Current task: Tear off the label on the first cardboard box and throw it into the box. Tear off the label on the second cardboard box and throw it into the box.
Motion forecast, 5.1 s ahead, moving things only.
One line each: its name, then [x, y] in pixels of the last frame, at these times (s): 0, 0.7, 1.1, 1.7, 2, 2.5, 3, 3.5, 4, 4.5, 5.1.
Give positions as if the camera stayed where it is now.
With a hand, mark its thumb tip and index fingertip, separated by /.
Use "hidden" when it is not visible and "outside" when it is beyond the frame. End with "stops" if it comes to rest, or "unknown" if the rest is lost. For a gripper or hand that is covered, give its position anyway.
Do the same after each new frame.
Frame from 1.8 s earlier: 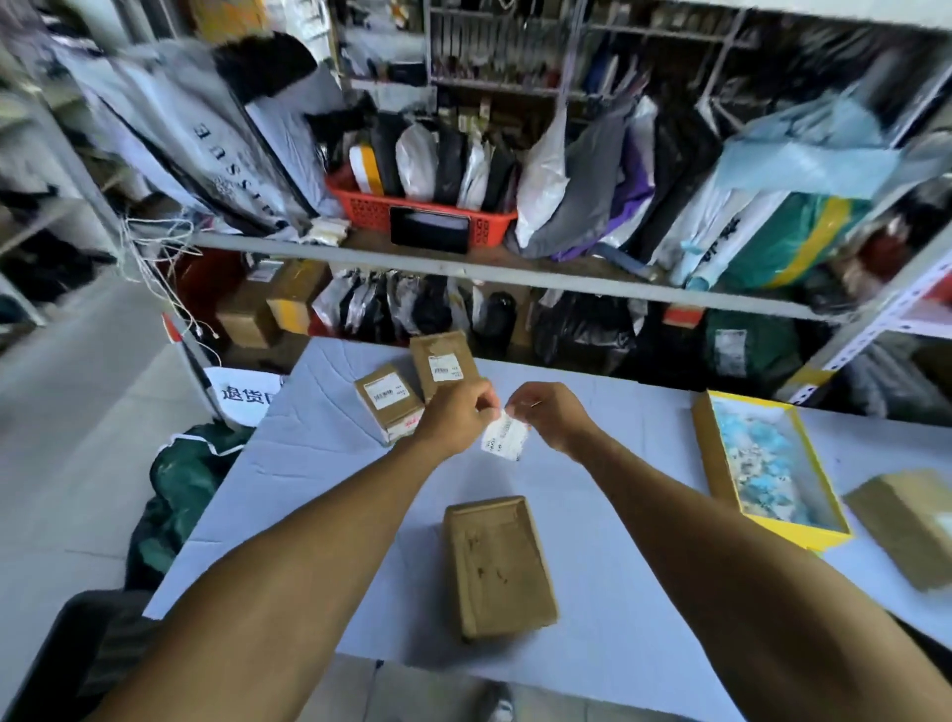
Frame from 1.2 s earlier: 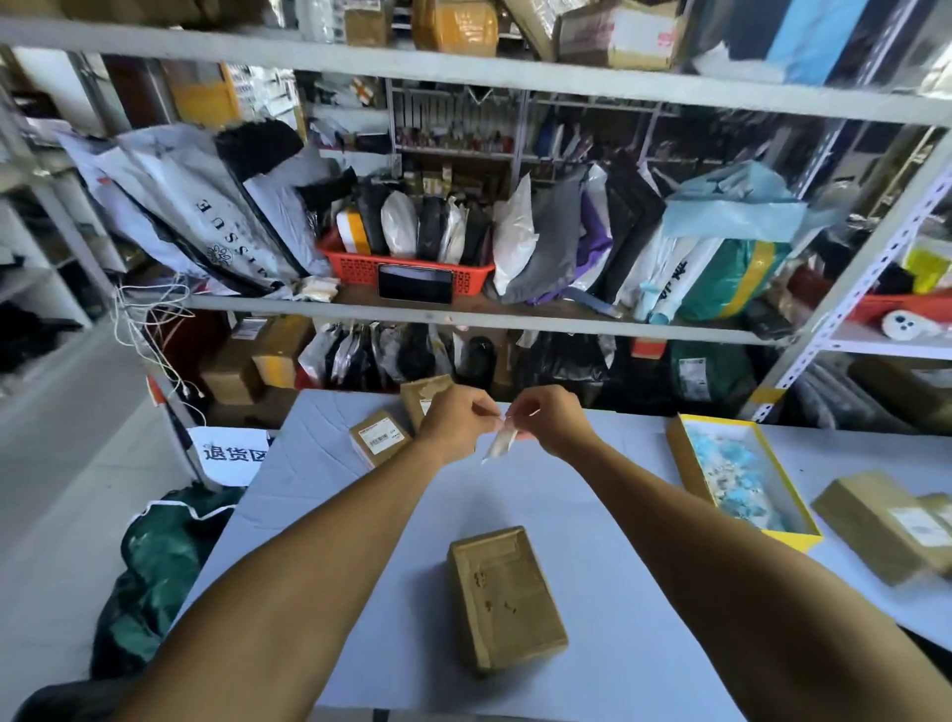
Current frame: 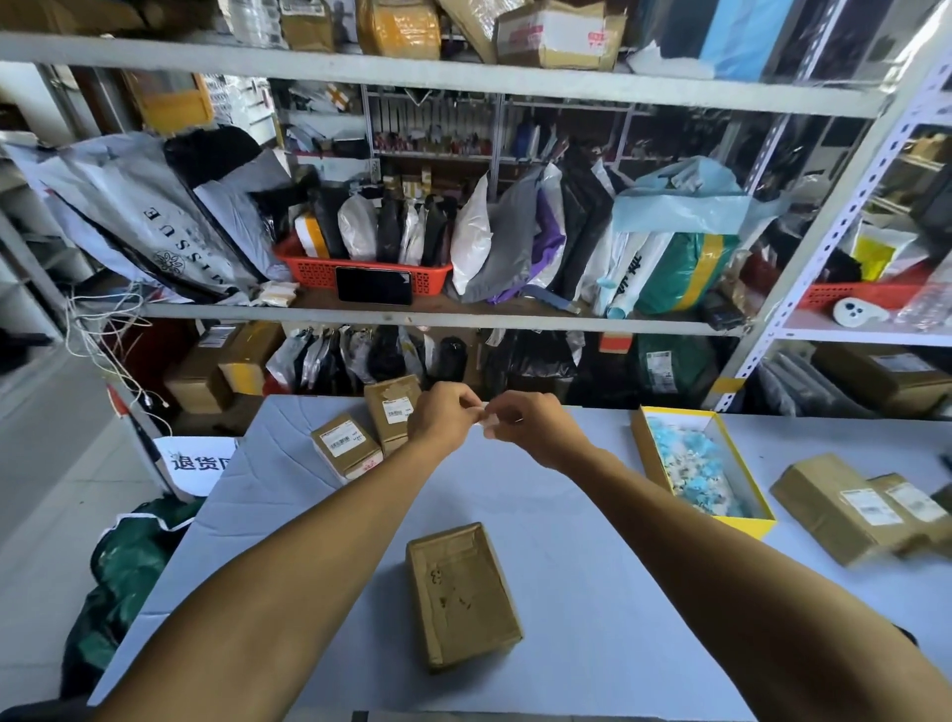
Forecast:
wide taped cardboard box: [464, 594] [464, 594] [464, 594] [464, 594] [464, 594] [464, 594] [464, 594] [464, 594] [464, 594] [467, 587] [379, 525]
white shipping label: [486, 418] [502, 429] [517, 426] [568, 436] [562, 423] [609, 428] hidden hidden hidden hidden hidden
left hand: [489, 409]/[484, 413] [504, 431]/[501, 429] [520, 431]/[522, 421] [567, 431]/[569, 436] [554, 419]/[561, 428] [606, 423]/[601, 429] [722, 428]/[725, 432] [731, 427]/[722, 426] [679, 443]/[651, 398] [468, 601]/[415, 533] [391, 582]/[354, 517]
right hand: [487, 430]/[487, 421] [502, 446]/[509, 427] [534, 427]/[538, 429] [569, 440]/[575, 429] [571, 427]/[568, 432] [644, 441]/[656, 419] [753, 435]/[749, 418] [759, 436]/[755, 420] [695, 436]/[687, 417] [481, 586]/[482, 523] [400, 591]/[392, 495]

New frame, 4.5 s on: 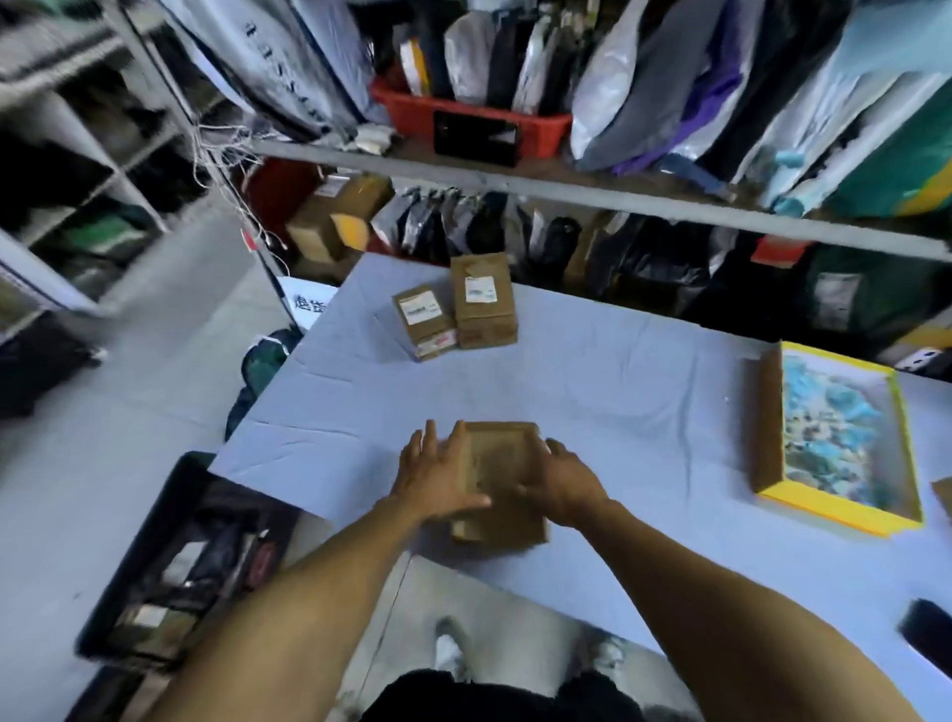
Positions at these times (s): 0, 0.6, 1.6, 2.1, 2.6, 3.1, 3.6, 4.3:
wide taped cardboard box: [498, 482] [425, 401] [413, 281] [382, 289] stops
small narrow cardboard box: [425, 320] [425, 320] [425, 320] [425, 320] [476, 321] [468, 392] [469, 483] [471, 486]
white shipping label: [421, 307] [421, 307] [421, 307] [421, 307] [476, 319] [470, 388] [470, 478] [471, 480]
left hand: [491, 497]/[457, 420] [423, 458]/[401, 390] [372, 310]/[394, 259] [341, 311]/[362, 263] [451, 342]/[456, 283] [436, 410]/[457, 348] [434, 507]/[454, 431] [444, 496]/[454, 429]
right hand: [508, 488]/[528, 428] [430, 468]/[439, 378] [393, 315]/[409, 256] [369, 318]/[393, 271] [448, 316]/[474, 306] [444, 389]/[479, 356] [461, 480]/[487, 454] [477, 474]/[481, 458]

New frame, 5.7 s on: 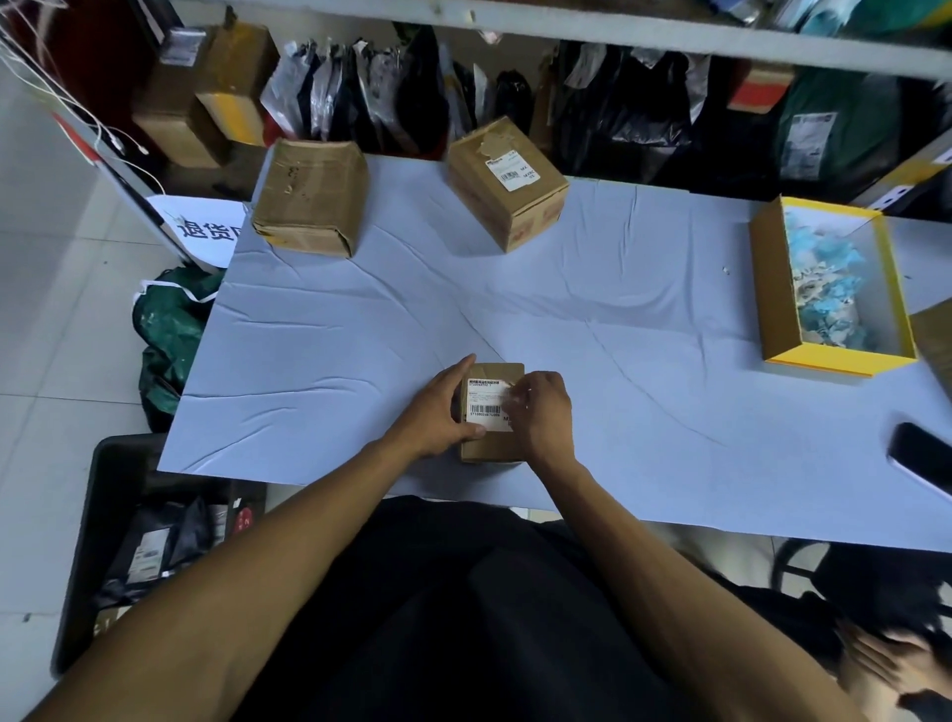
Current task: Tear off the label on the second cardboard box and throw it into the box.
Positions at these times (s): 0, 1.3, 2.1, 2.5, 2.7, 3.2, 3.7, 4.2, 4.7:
left hand: [482, 435]/[470, 356] [485, 459]/[468, 359] stops
right hand: [514, 403]/[515, 392] [503, 387]/[510, 390] [503, 388]/[506, 391] [505, 389]/[507, 393] [507, 386]/[510, 393] [507, 388]/[512, 395] [505, 385]/[510, 369] [504, 387]/[511, 393] [506, 386]/[511, 393]

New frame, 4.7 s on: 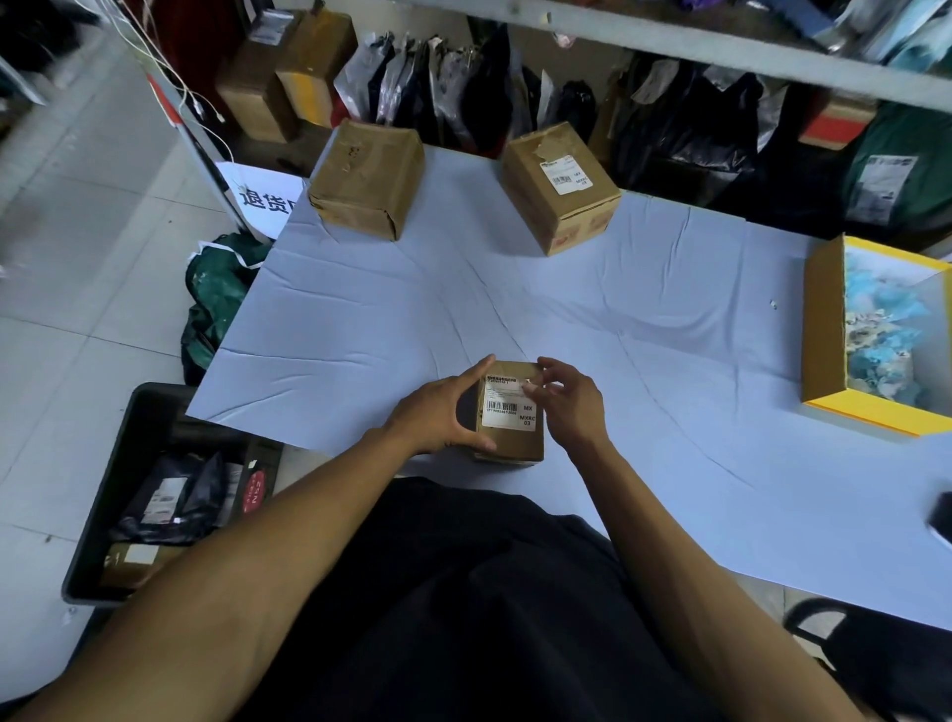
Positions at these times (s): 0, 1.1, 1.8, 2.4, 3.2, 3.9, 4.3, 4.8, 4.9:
white shipping label: [509, 403] [517, 391] [524, 290] [536, 291] [552, 311] [590, 163] [620, 151] [625, 129] [639, 131]
left hand: [499, 450]/[492, 354] [497, 449]/[493, 354] [503, 439]/[492, 339] [514, 426]/[505, 348] [540, 363]/[527, 361] [571, 184]/[574, 168] [617, 144]/[613, 125] [614, 110]/[630, 101] [630, 105]/[646, 92]
right hand: [526, 383]/[530, 391] [539, 371]/[538, 380] [496, 405]/[527, 320] [517, 421]/[538, 318] [549, 363]/[550, 321] [593, 176]/[595, 177] [637, 138]/[634, 122] [632, 140]/[640, 120] [638, 129]/[647, 123]

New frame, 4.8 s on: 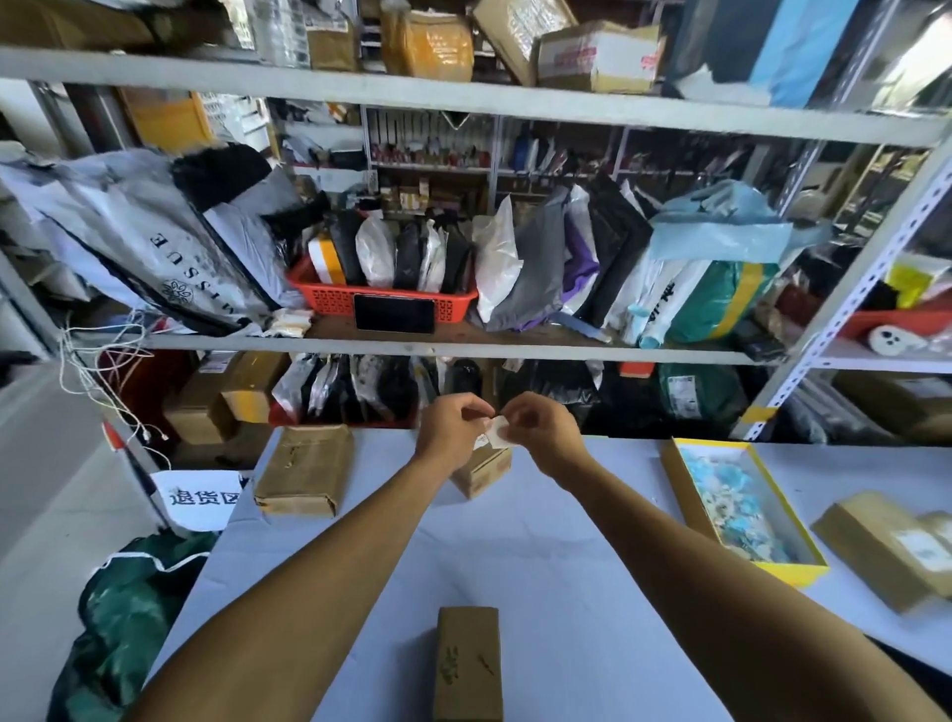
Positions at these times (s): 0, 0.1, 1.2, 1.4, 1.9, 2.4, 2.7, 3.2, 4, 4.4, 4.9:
white shipping label: [495, 432] [503, 433] [574, 481] [615, 482] [756, 501] [747, 496] hidden hidden hidden hidden hidden
left hand: [485, 421]/[494, 417] [494, 420]/[501, 412] [571, 485]/[575, 464] [605, 478]/[611, 470] [762, 504]/[753, 498] [747, 494]/[743, 493] [782, 484]/[772, 478] [774, 467]/[771, 466] [673, 534]/[641, 494] [497, 659]/[460, 596] outside/[462, 647]
right hand: [501, 437]/[503, 426] [503, 431]/[507, 429] [583, 473]/[573, 467] [624, 483]/[613, 476] [761, 508]/[759, 512] [775, 491]/[778, 496] [821, 515]/[815, 504] [808, 485]/[795, 473] [721, 518]/[711, 513] [567, 621]/[551, 595] outside/[478, 635]

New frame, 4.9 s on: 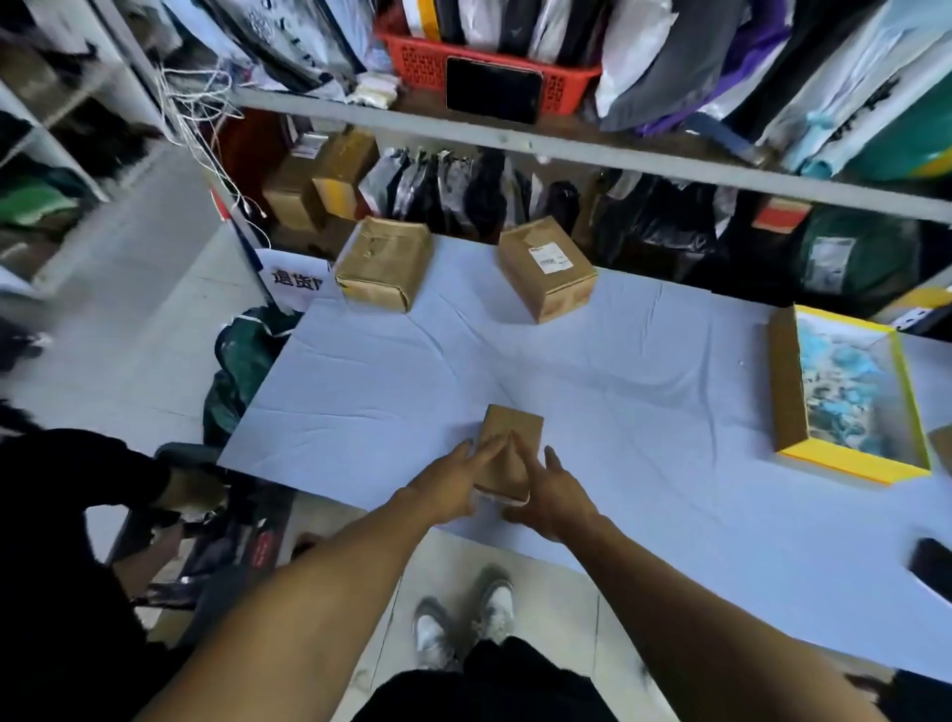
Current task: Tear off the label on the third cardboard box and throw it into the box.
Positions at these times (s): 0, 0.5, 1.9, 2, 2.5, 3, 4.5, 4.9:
small narrow cardboard box: [507, 451] [479, 366] [454, 273] stops
tall cardboard box with label: [546, 268] [546, 268] [539, 259] [540, 270] [542, 297] [570, 418] [561, 478] [563, 479]
left hand: [470, 505]/[501, 437] [501, 398]/[487, 370] [536, 300]/[525, 241] [535, 311]/[522, 243] [511, 330]/[522, 269] [563, 483]/[550, 398] [548, 511]/[545, 457] [551, 513]/[546, 457]
right hand: [504, 513]/[518, 431] [501, 405]/[501, 329] [529, 266]/[553, 242] [533, 271]/[552, 245] [541, 332]/[556, 274] [587, 481]/[593, 404] [583, 493]/[580, 472] [587, 493]/[586, 474]

